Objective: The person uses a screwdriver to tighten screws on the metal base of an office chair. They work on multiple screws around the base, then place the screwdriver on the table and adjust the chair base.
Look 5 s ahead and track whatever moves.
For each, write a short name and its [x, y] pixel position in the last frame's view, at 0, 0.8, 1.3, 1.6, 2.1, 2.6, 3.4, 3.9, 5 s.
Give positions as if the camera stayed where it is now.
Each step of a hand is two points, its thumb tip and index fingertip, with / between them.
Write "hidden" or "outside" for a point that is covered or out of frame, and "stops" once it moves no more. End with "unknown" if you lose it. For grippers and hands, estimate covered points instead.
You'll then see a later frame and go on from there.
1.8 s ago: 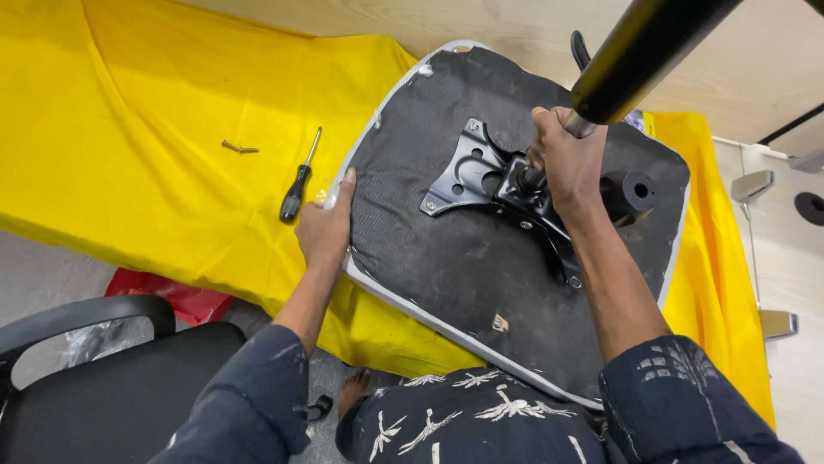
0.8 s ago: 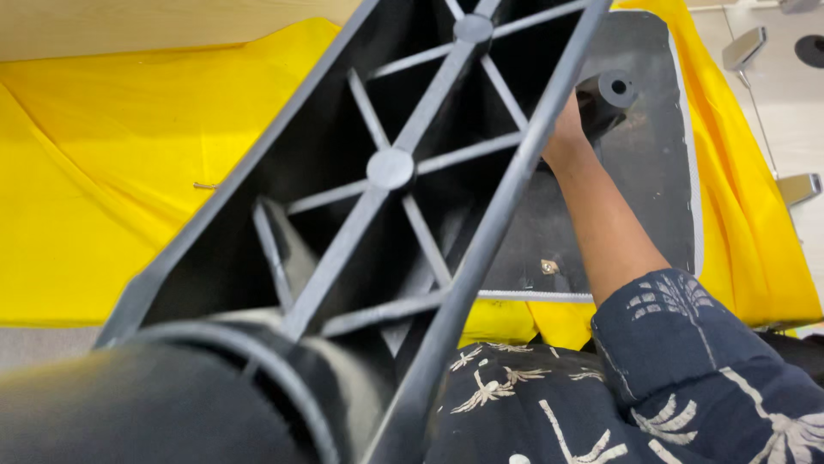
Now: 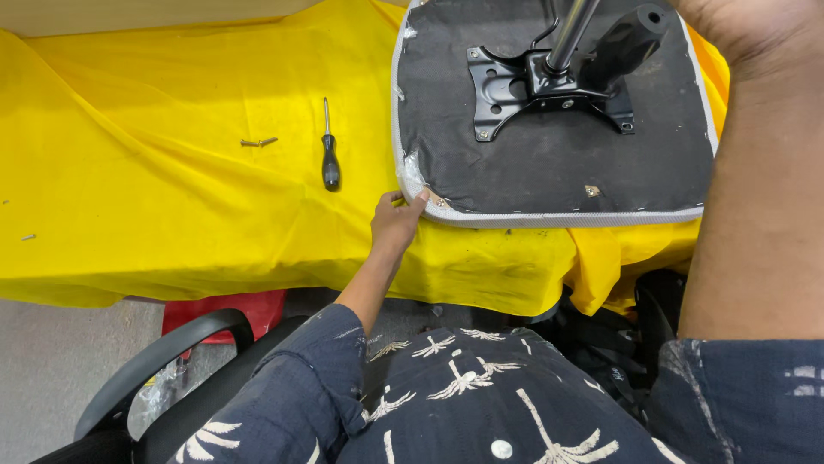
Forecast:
upturned office chair seat with metal base: [551, 93] [516, 85] [516, 85] [516, 85] [516, 85] [525, 84] [536, 89] [536, 89] hidden
black-handled screwdriver: [330, 152] [330, 152] [330, 152] [330, 152] [330, 152] [313, 161] [344, 129] [489, 130] [585, 203]
left hand: [426, 195]/[401, 197] [345, 192]/[324, 184] [319, 210]/[291, 196] [329, 204]/[304, 199] [346, 210]/[327, 177] [344, 203]/[331, 192] [364, 167]/[352, 160] [490, 170]/[477, 162] unknown

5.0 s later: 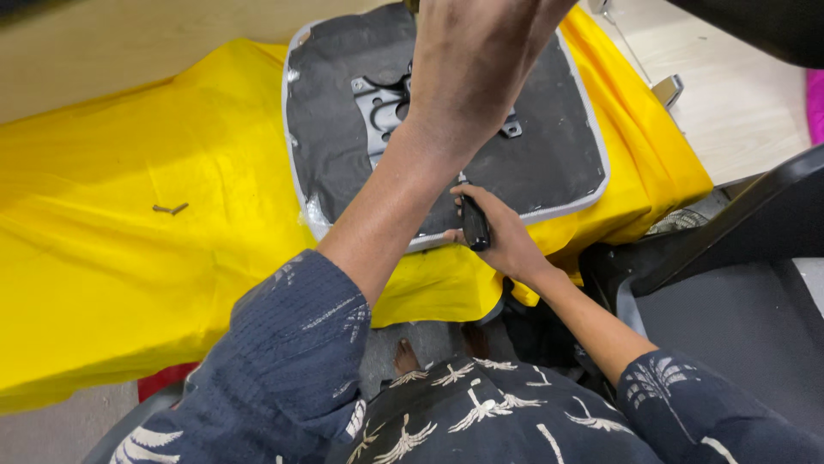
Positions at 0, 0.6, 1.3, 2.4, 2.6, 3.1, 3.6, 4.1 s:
black-handled screwdriver: [472, 217] [513, 136] [472, 129] [459, 141] [458, 141] [441, 150] [411, 149] [429, 147]
small metal screw: [438, 206] [438, 206] [438, 206] [438, 206] [417, 190] [428, 193] [418, 191] [410, 183]
right hand: [445, 237]/[455, 189] [478, 142]/[493, 125] [479, 127]/[495, 94] [467, 140]/[476, 106] [467, 145]/[475, 104] [447, 147]/[457, 112] [438, 151]/[431, 109] [460, 141]/[474, 117]

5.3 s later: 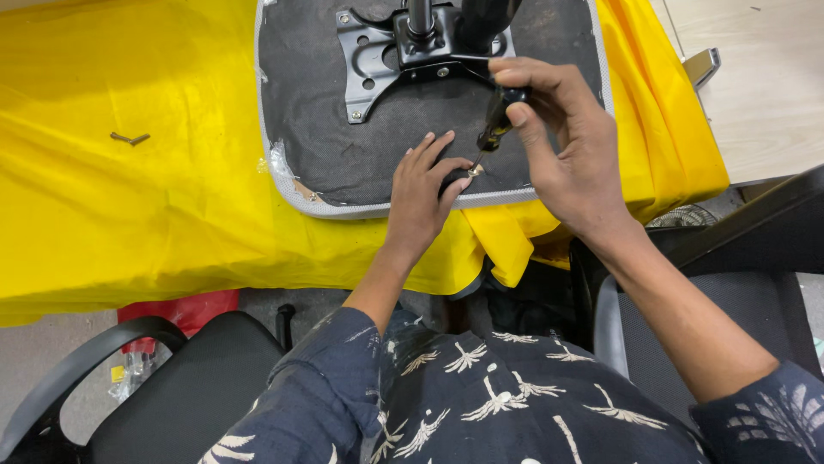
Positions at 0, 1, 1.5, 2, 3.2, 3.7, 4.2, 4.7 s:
right hand: [504, 117]/[509, 81] [494, 105]/[501, 76] [487, 105]/[504, 74] [501, 102]/[505, 69] [506, 109]/[521, 69] [493, 118]/[506, 74] [485, 107]/[504, 69] [479, 99]/[496, 65]

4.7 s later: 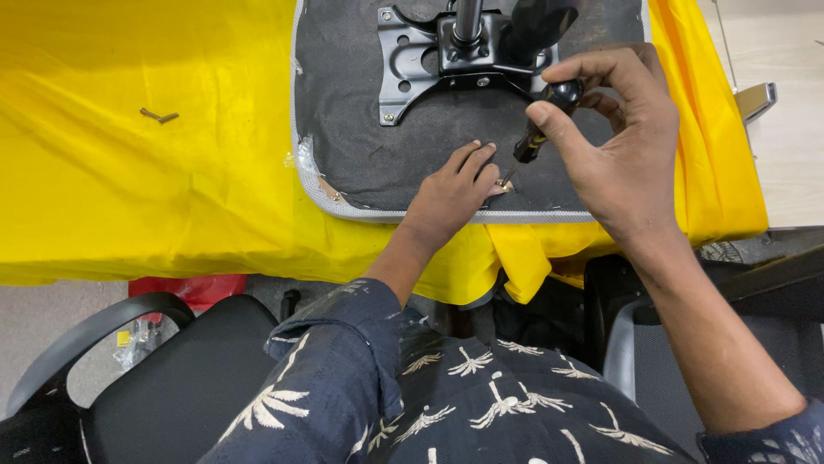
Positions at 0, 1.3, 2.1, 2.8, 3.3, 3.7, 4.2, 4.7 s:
black-handled screwdriver: [539, 129] [539, 132] [545, 122] [541, 124] [544, 113] [525, 122] [541, 120] [544, 128]
right hand: [533, 109]/[555, 76] [549, 111]/[574, 82] [564, 107]/[581, 81] [543, 100]/[573, 79] [527, 104]/[574, 62] [527, 110]/[540, 84] [550, 97]/[568, 77] [548, 92]/[574, 74]

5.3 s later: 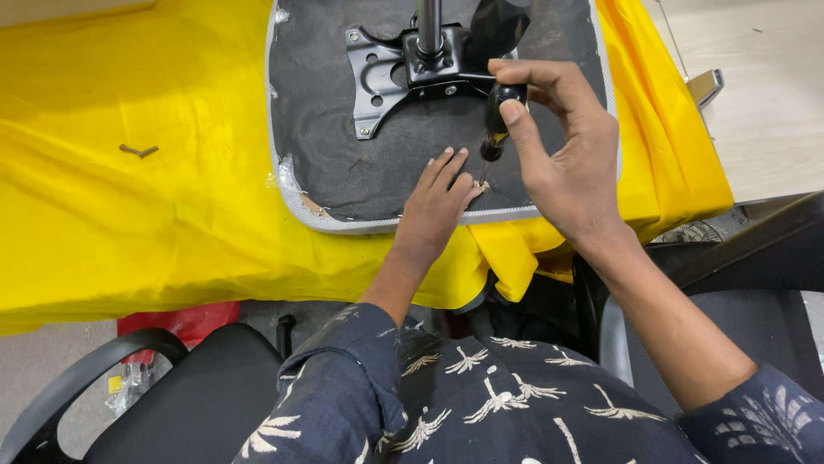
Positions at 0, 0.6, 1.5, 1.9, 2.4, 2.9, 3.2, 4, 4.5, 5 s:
black-handled screwdriver: [497, 129] [497, 126] [515, 133] [507, 126] [503, 129] [507, 126] [502, 127] [509, 126] [508, 127] [505, 119]
left hand: [479, 194]/[466, 186] [479, 192]/[466, 184] [474, 197]/[463, 185] [475, 198]/[463, 188] [476, 195]/[464, 183] [472, 193]/[459, 153] [472, 192]/[460, 156] [474, 192]/[467, 185] stops
right hand: [500, 113]/[509, 85] [478, 127]/[495, 94] [496, 134]/[520, 100] [489, 129]/[512, 93] [479, 126]/[499, 96] [480, 121]/[507, 91] [500, 124]/[512, 82] [488, 122]/[514, 89] [495, 118]/[511, 81] [505, 114]/[516, 68]

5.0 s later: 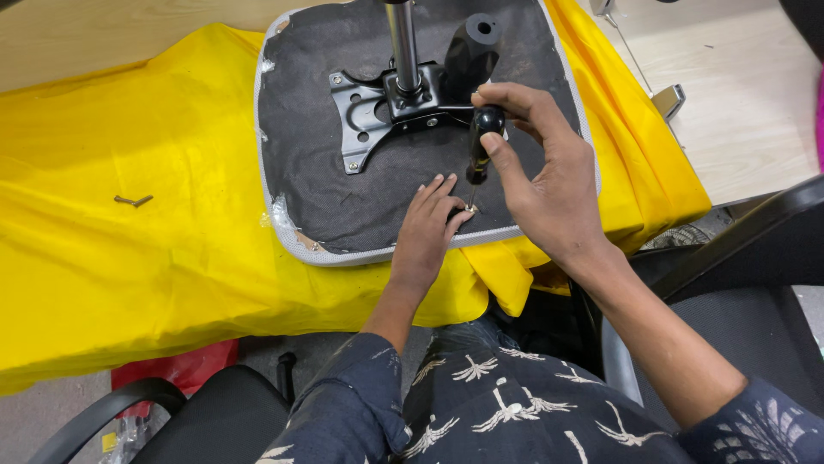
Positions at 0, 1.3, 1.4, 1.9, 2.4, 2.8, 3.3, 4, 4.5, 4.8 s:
black-handled screwdriver: [480, 152] [489, 159] [491, 159] [506, 159] stops
small metal screw: [471, 208] [478, 215] [480, 215] [495, 217] stops
left hand: [468, 217]/[459, 208] [472, 227]/[461, 209] [474, 231]/[462, 208] [464, 262]/[465, 210] stops
right hand: [480, 148]/[484, 108] [481, 156]/[486, 123] [488, 158]/[488, 125] [501, 160]/[508, 125] [498, 156]/[511, 121] [509, 148]/[512, 116] [501, 159]/[518, 122] [515, 160]/[518, 123] [513, 159]/[518, 123] [502, 161]/[511, 121]

